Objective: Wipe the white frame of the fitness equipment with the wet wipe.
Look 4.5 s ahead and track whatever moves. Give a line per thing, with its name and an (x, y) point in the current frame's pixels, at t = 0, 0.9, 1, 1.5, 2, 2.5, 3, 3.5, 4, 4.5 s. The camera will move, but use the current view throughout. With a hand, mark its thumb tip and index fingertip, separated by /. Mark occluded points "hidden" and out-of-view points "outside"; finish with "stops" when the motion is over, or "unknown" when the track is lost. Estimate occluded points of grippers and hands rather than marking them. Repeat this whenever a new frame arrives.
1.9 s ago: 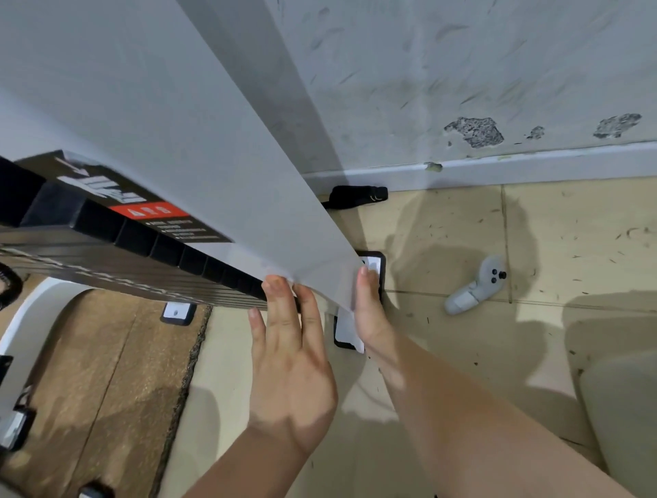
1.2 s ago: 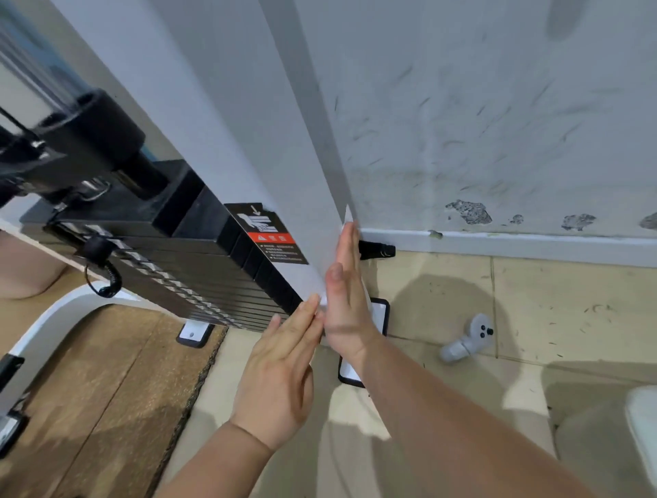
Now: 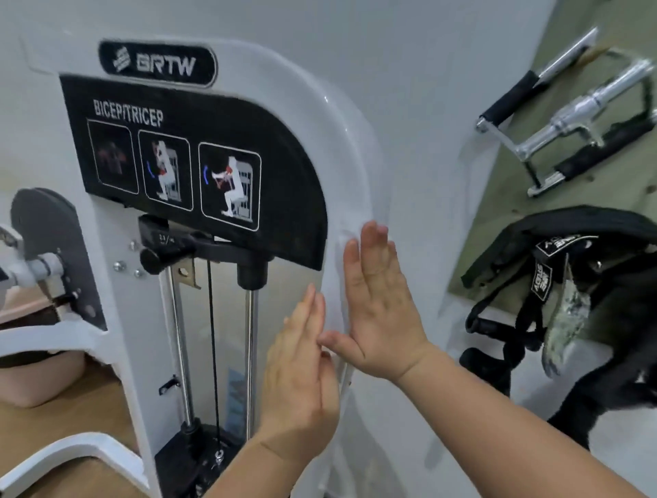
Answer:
white wet wipe: (344, 269) (343, 204) (344, 289) (336, 329) (334, 360) (326, 369) (320, 402) (309, 451) (300, 483) outside
left hand: (325, 353)/(325, 289) (330, 374)/(322, 306) (328, 385)/(322, 317) (315, 401)/(315, 333) (313, 451)/(311, 380) (311, 496)/(302, 433) outside/(300, 459) outside/(298, 483) outside outside
right hand: (317, 322)/(355, 236) (333, 269)/(325, 175) (354, 345)/(326, 261) (338, 380)/(314, 300) (340, 402)/(310, 344) (327, 403)/(308, 349) (317, 432)/(304, 382) (304, 482)/(296, 433) outside/(290, 465) outside

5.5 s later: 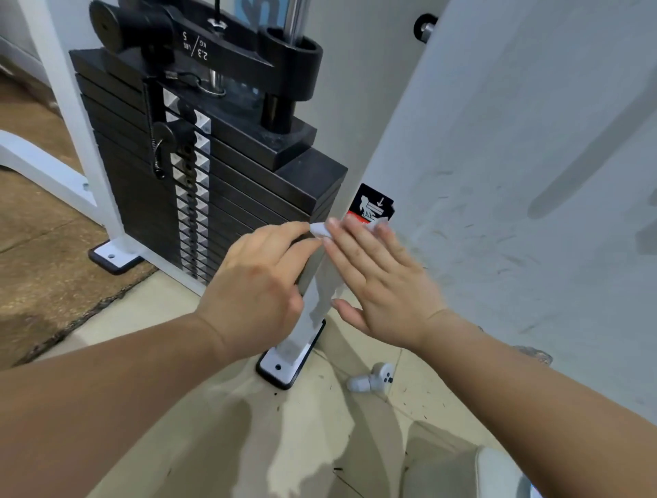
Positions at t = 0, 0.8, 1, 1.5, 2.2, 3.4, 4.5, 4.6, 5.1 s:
white wet wipe: (344, 246) (367, 198) (368, 189) (336, 244) (320, 294) (301, 328) (339, 252) (356, 215) outside
left hand: (289, 286)/(309, 240) (363, 296)/(354, 211) (387, 273)/(362, 204) (363, 270)/(319, 247) (371, 290)/(319, 275) (345, 340)/(302, 338) (428, 268)/(353, 219) (444, 245)/(382, 173) outside
right hand: (335, 286)/(331, 226) (392, 222)/(377, 153) (414, 227)/(389, 161) (397, 258)/(361, 209) (380, 295)/(335, 257) (342, 329)/(310, 283) (441, 245)/(414, 178) (465, 216)/(447, 140) outside

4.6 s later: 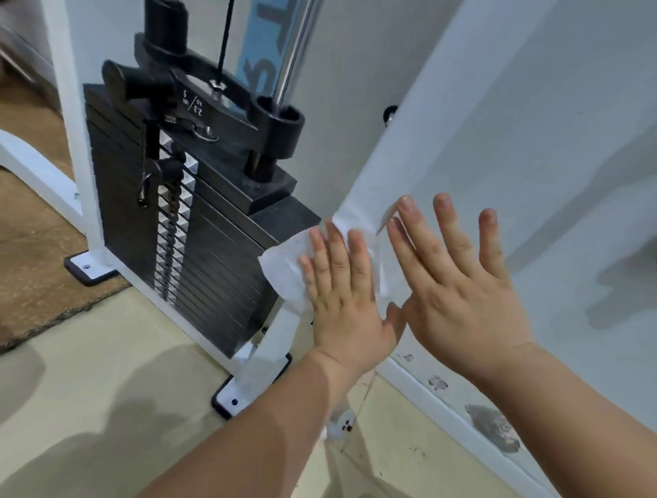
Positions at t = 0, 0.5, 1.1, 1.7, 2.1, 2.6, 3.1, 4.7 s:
white wet wipe: (320, 262) outside hidden hidden hidden hidden hidden hidden
left hand: (400, 300)/(345, 229) (602, 41)/outside unknown
right hand: (414, 279)/(400, 211) outside unknown

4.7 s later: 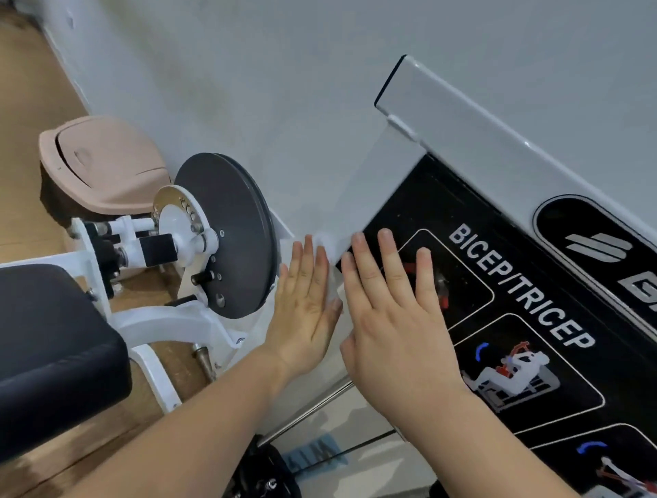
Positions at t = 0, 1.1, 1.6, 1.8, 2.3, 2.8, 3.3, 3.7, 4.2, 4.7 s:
white wet wipe: (308, 259) (226, 380) (210, 401) (204, 409) (192, 425) (180, 447) (173, 451) (170, 455) (186, 423) (225, 378)
left hand: (335, 293)/(317, 247) (265, 387)/(237, 366) unknown
right hand: (348, 313)/(351, 242) (256, 397)/(260, 359) (231, 429)/(230, 391) (228, 423)/(227, 390) (201, 465)/(195, 425) (199, 469)/(188, 433) (201, 463)/(188, 434) (205, 463)/(188, 431) (207, 427)/(190, 397) (258, 409)/(243, 388)

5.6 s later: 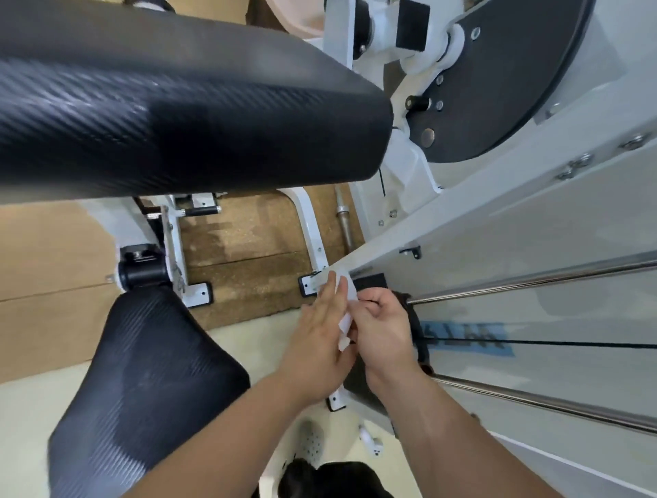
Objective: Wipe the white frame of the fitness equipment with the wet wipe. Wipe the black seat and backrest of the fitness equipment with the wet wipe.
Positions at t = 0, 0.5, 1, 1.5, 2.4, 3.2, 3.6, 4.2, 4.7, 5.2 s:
white wet wipe: (337, 298) (106, 429) (149, 454) (165, 444) (113, 455) (114, 386) (110, 476) (94, 454) (177, 383) (192, 371)
left hand: (355, 340)/(342, 278) (139, 493)/(62, 431) (56, 471)/(43, 435) (23, 478)/(45, 441) outside/(42, 466) outside/(40, 478) outside/(37, 495) outside/(15, 493) (79, 436)/(68, 405) (88, 406)/(83, 374)
right hand: (348, 305)/(352, 300) (171, 401)/(167, 397) (143, 448)/(162, 397) (107, 493)/(135, 415) outside/(56, 445) (60, 403)/(71, 349) outside/(61, 471) (39, 497)/(41, 441) (143, 370)/(182, 327) (165, 360)/(191, 313)

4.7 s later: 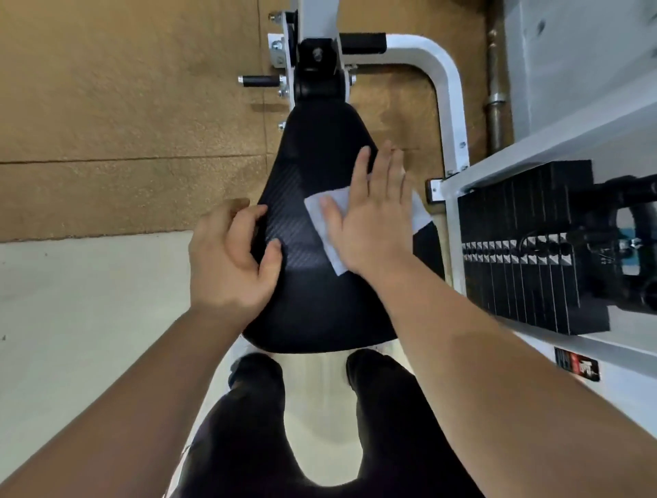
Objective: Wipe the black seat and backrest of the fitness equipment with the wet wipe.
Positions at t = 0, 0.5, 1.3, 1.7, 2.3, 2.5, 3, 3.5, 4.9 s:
white wet wipe: (361, 221) (376, 214) (317, 152) (332, 186) (344, 139) outside outside outside (410, 14)
left hand: (273, 243)/(260, 211) (284, 212)/(272, 182) (275, 210)/(257, 180) (280, 179)/(263, 159) (310, 83)/(294, 52) (303, 82)/(287, 48) (295, 78)/(289, 51) (296, 78)/(291, 61) (304, 54)/(300, 45)
right hand: (330, 194)/(372, 154) (351, 190)/(380, 141) (276, 162)/(275, 96) (303, 209)/(307, 123) (329, 110)/(320, 120) outside outside outside (378, 29)/outside

